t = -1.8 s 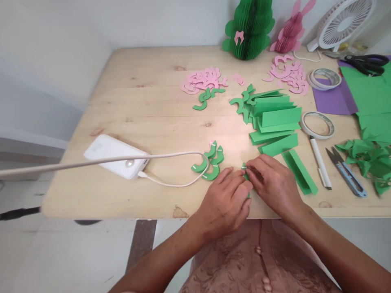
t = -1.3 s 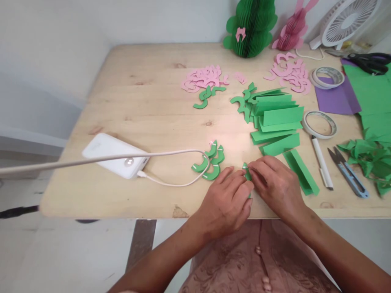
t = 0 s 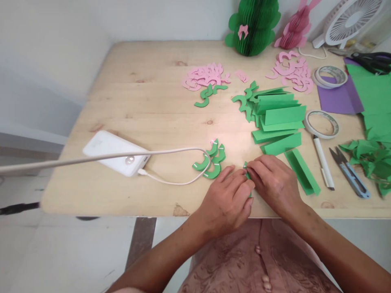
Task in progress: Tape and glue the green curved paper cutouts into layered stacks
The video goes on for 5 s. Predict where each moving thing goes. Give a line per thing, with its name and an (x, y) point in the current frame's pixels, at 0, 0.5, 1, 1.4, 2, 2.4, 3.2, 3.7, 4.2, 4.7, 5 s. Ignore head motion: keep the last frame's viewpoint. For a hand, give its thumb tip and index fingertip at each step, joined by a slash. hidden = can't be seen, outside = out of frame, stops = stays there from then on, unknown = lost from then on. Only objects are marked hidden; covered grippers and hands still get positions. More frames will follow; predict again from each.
right hand: (251, 169)/(248, 171) (250, 168)/(249, 172) (250, 166)/(251, 173) (249, 165)/(251, 173) (252, 167)/(250, 169) (258, 173)/(253, 169) (256, 175)/(248, 168) stops

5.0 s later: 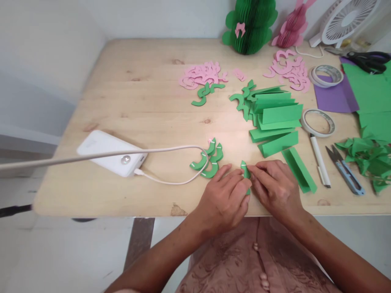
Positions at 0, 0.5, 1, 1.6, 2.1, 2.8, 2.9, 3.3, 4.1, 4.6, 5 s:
green curved paper cutout: (246, 176) (246, 176) (247, 175) (246, 175) (246, 175) (248, 177) (248, 177) (248, 181) (248, 183) (249, 189) (251, 191)
left hand: (247, 196)/(253, 187) (246, 197)/(253, 188) (248, 197)/(253, 185) (247, 197)/(252, 185) (247, 197)/(252, 184) (247, 196)/(252, 187) (245, 196)/(252, 188) (243, 197)/(251, 192) (247, 194)/(255, 180) (244, 199)/(248, 184) (241, 190)/(241, 179)
right hand: (254, 176)/(247, 169) (252, 176)/(246, 169) (251, 176)/(246, 170) (253, 176)/(247, 169) (254, 175)/(248, 167) (258, 176)/(251, 167) (261, 178)/(253, 168) (262, 183)/(255, 170) (263, 182)/(262, 157) (264, 184)/(266, 160) (260, 185)/(260, 162)

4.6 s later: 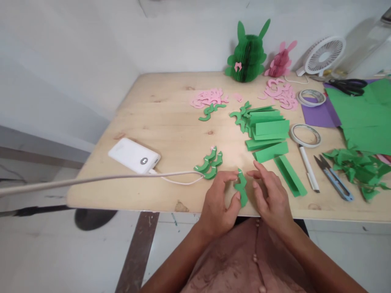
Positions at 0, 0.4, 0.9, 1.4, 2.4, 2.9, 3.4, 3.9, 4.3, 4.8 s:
green curved paper cutout: (241, 186) (243, 188) (243, 187) (244, 187) (241, 178) stops
small white tape strip: hidden hidden hidden hidden (242, 183) (243, 191) (243, 191) (242, 190) (246, 191) (246, 192)
left hand: (237, 196)/(240, 181) (234, 188)/(234, 177) (233, 196)/(235, 182) (243, 211)/(250, 201) (239, 188)/(232, 179) (241, 194)/(234, 178) (239, 194)/(235, 177) (239, 193)/(233, 175) (236, 195)/(240, 180) (237, 196)/(235, 177)
right hand: (255, 184)/(254, 162) (252, 185)/(249, 163) (256, 184)/(254, 163) (254, 184)/(252, 165) (257, 185)/(254, 171) (252, 189)/(247, 175) (251, 190)/(244, 175) (251, 191)/(243, 176) (250, 191)/(245, 177) (252, 191)/(248, 176)

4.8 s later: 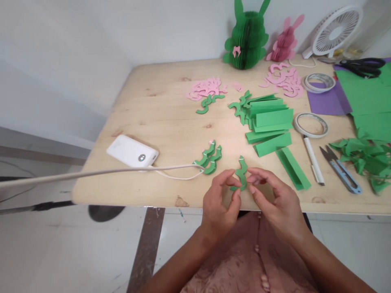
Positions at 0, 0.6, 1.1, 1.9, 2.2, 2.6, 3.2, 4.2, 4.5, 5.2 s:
small white tape strip: (245, 187) (245, 189) (248, 186) (247, 181) (245, 179) (245, 179) stops
left hand: (236, 192)/(233, 172) (238, 194)/(235, 172) (231, 192)/(228, 174) (237, 203)/(245, 186) (237, 200)/(245, 184) (238, 198)/(245, 185) (239, 200)/(245, 185) (237, 198)/(243, 184) stops
right hand: (252, 186)/(248, 171) (251, 188)/(245, 174) (254, 187)/(249, 171) (252, 180)/(248, 167) (250, 179)/(246, 166) (250, 178)/(245, 165) stops

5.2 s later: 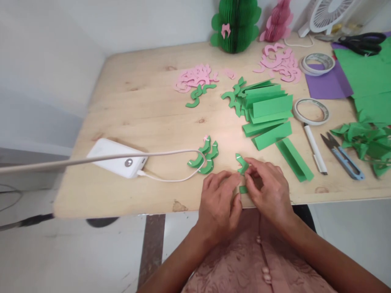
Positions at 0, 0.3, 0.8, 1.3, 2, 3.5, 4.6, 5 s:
left hand: (237, 195)/(243, 179) (236, 196)/(242, 179) (237, 196)/(245, 179) (237, 194)/(248, 182) (237, 194)/(248, 184) (239, 197)/(251, 180) (240, 196)/(241, 185) (240, 196)/(244, 181)
right hand: (248, 174)/(244, 160) (249, 174)/(243, 161) (248, 174)/(243, 161) (254, 175)/(243, 161) (260, 176)/(252, 162) (259, 184)/(252, 163) (259, 184)/(251, 167) (262, 185)/(253, 178)

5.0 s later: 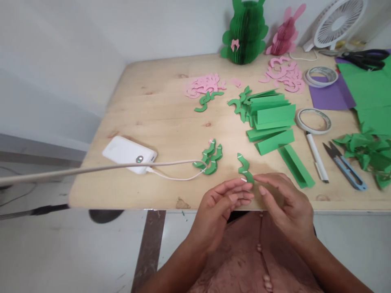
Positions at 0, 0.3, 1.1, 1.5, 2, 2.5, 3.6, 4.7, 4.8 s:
small white tape strip: (244, 180) (248, 184) (252, 188) (251, 190) (253, 189) (257, 191) (249, 185) (240, 182) (240, 182)
left hand: (241, 197)/(245, 183) (243, 201)/(248, 188) (245, 206)/(253, 189) (243, 205)/(253, 193) (234, 202)/(242, 187) (239, 202)/(247, 200) (237, 187)/(242, 181) (233, 198)/(240, 188) (233, 197)/(240, 189)
right hand: (262, 187)/(254, 180) (259, 190)/(252, 185) (257, 189)/(255, 194) (254, 193)/(253, 198) (257, 192)/(256, 196) (260, 194)/(259, 200) (255, 189)/(255, 195) (246, 184)/(248, 192) (246, 184)/(248, 192)

